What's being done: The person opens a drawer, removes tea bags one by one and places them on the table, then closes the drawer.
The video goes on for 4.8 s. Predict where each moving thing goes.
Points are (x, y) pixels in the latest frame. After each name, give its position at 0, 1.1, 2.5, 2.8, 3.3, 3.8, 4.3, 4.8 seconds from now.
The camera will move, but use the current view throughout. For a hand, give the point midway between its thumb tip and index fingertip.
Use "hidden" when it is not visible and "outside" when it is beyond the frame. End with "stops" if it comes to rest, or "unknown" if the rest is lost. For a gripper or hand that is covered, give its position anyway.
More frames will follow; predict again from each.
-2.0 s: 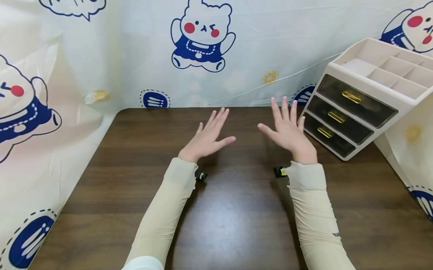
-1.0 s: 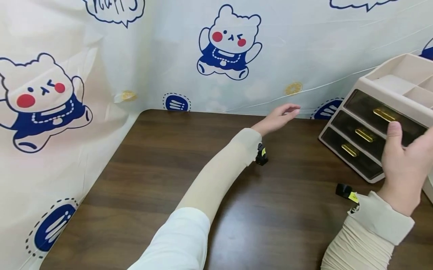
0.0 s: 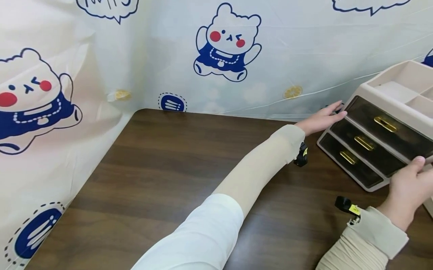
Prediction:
beige desktop drawer organizer: (386, 121) (373, 119) (276, 111) (261, 109) (252, 103) (252, 98) stops
translucent drawer with gold handle: (386, 126) (386, 126) (386, 126) (386, 126) (386, 126) (386, 126) (386, 126) (251, 107)
left hand: (338, 105) (326, 108) (230, 110) (215, 111) (209, 108) (210, 105) (218, 87) (219, 90)
right hand: (426, 156) (411, 150) (306, 122) (291, 118) (282, 111) (281, 106) (262, 106) (256, 105)

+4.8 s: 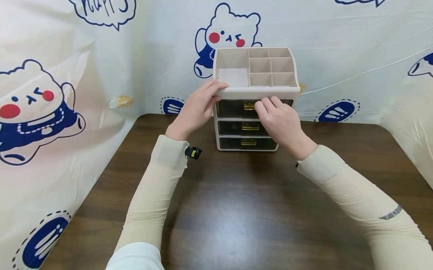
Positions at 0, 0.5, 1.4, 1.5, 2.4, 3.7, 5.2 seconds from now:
translucent drawer with gold handle: (252, 108) (254, 112) (254, 121) (254, 123) (257, 134) stops
green and black tea bag: hidden (230, 112) (230, 112) (230, 112) (230, 112) (230, 112) (243, 136)
right hand: (257, 105) (259, 114) (257, 130) (257, 133) (259, 151) (229, 110) (241, 127)

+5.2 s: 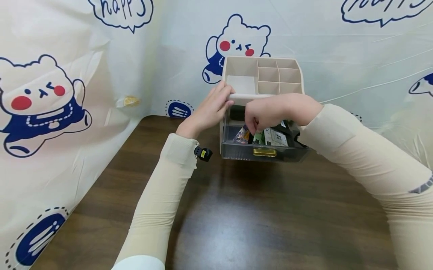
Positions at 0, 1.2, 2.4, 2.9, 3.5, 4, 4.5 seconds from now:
green and black tea bag: (258, 137) (258, 104) (335, 106) (327, 144) (317, 164) stops
right hand: (249, 131) (254, 92) (340, 99) (330, 140) (319, 158) (325, 132) (305, 95)

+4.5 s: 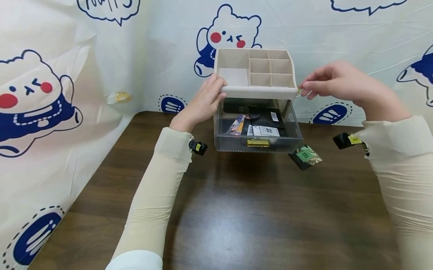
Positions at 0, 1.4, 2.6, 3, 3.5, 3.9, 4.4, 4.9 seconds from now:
black tea bag with barcode: (267, 117) (267, 126) (269, 130) (271, 128) (271, 126) (273, 121) (285, 103) (312, 95)
right hand: (296, 87) (250, 119) (254, 121) (258, 114) (256, 114) (259, 105) (276, 82) (308, 77)

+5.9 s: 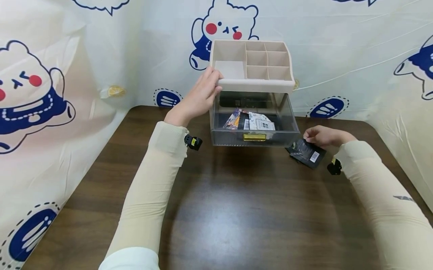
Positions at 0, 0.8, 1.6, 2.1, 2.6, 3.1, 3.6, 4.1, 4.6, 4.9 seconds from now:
white and black tea bag: (262, 123) (262, 123) (262, 123) (262, 123) (262, 123) (263, 123) (265, 122) (267, 121) (269, 117) (272, 110)
right hand: (300, 141) (302, 105) (260, 84) (243, 102) (245, 107) (246, 111) (247, 109) (250, 109) (252, 106) (255, 93)

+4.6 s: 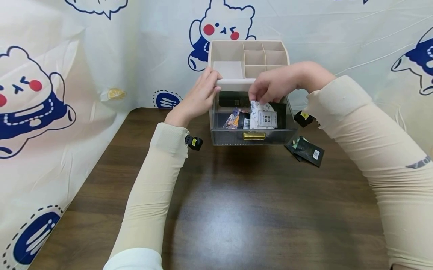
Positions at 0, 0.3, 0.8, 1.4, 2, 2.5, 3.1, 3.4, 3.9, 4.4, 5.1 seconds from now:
white and black tea bag: (267, 116) (270, 108) (291, 89) (326, 104) (329, 137) (322, 157) stops
right hand: (250, 105) (254, 92) (277, 70) (317, 88) (322, 126) (316, 146) (310, 114) (297, 90) (257, 84) (248, 106) (255, 108)

